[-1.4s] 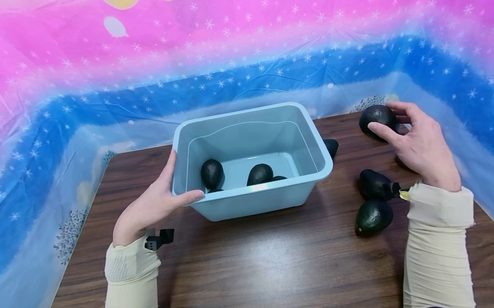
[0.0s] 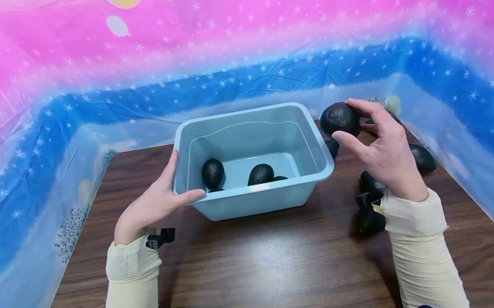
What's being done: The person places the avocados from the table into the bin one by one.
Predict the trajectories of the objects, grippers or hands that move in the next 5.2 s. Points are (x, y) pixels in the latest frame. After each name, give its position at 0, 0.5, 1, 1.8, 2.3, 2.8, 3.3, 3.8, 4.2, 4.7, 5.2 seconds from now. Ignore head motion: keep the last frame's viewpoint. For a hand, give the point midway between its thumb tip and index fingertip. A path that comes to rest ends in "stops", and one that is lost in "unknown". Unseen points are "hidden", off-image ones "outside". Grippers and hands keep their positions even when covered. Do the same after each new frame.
dark avocado: (340, 121) (319, 131) (303, 140) (276, 154) stops
dark avocado: (418, 158) (418, 158) (418, 158) (418, 158) (418, 158) (418, 158) (418, 158) (413, 157) (411, 158) stops
right hand: (332, 122) (311, 133) (297, 142) (331, 118) (397, 100) (414, 119) (404, 139) (400, 145) (398, 152) (395, 151) (398, 145)

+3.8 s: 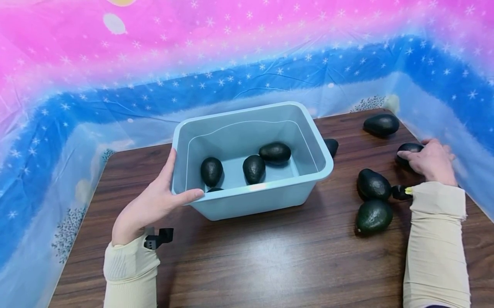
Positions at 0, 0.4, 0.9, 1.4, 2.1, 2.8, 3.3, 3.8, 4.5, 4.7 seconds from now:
dark avocado: (413, 157) (411, 158) (409, 159) (409, 155) (422, 128) (425, 112) (404, 107) (389, 108) (359, 115) (350, 119)
right hand: (399, 144) (397, 152) (394, 150) (397, 145) (411, 124) (410, 108) (390, 104) (377, 105) (347, 116) (337, 121)

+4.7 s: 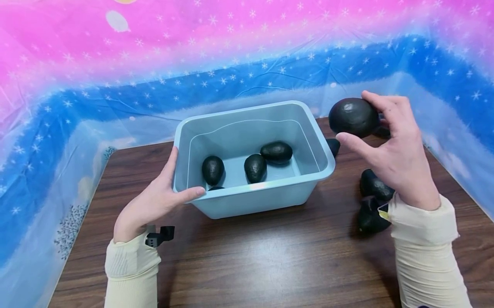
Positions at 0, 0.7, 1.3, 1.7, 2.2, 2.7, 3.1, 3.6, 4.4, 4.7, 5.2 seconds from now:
dark avocado: (354, 118) (318, 137) (303, 144) (265, 174) stops
right hand: (340, 121) (306, 139) (292, 146) (294, 144) (342, 122) (362, 134) (340, 144) (358, 163) (352, 169) (356, 177) (356, 179)

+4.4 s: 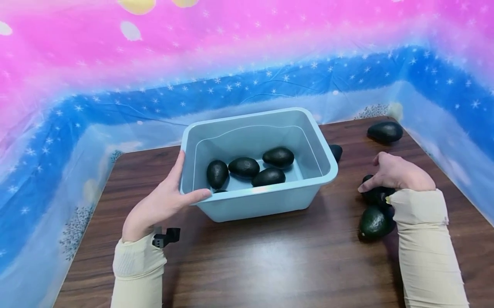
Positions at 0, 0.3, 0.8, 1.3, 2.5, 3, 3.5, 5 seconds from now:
dark avocado: (377, 190) (378, 191) (377, 194) (383, 182) (373, 137) (354, 129) (328, 134) (292, 181)
right hand: (355, 174) (358, 182) (358, 184) (361, 171) (355, 131) (338, 125) (315, 131) (303, 132)

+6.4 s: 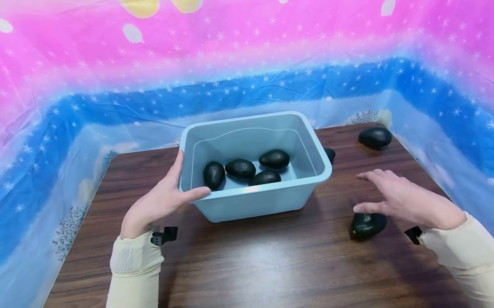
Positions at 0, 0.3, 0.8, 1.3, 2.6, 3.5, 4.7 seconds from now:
dark green avocado: (368, 222) (368, 222) (362, 219) (358, 214) (363, 168) (326, 146) (263, 178)
right hand: (345, 190) (348, 209) (347, 216) (342, 211) (344, 167) (308, 147) (323, 126)

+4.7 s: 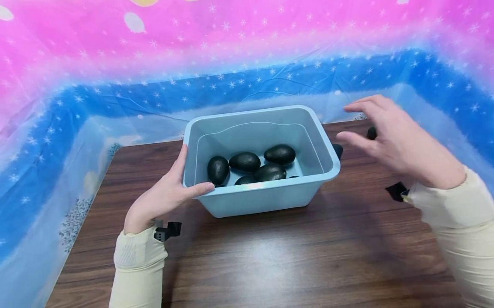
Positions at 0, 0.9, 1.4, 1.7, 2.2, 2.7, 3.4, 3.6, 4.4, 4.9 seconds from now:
dark avocado: (375, 133) (375, 133) (381, 134) (380, 141) (385, 138) (385, 118) (361, 99) (351, 105) (321, 128) (311, 133)
right hand: (333, 122) (373, 123) (369, 134) (368, 140) (373, 137) (370, 115) (347, 97) (338, 101) (315, 119) (305, 126)

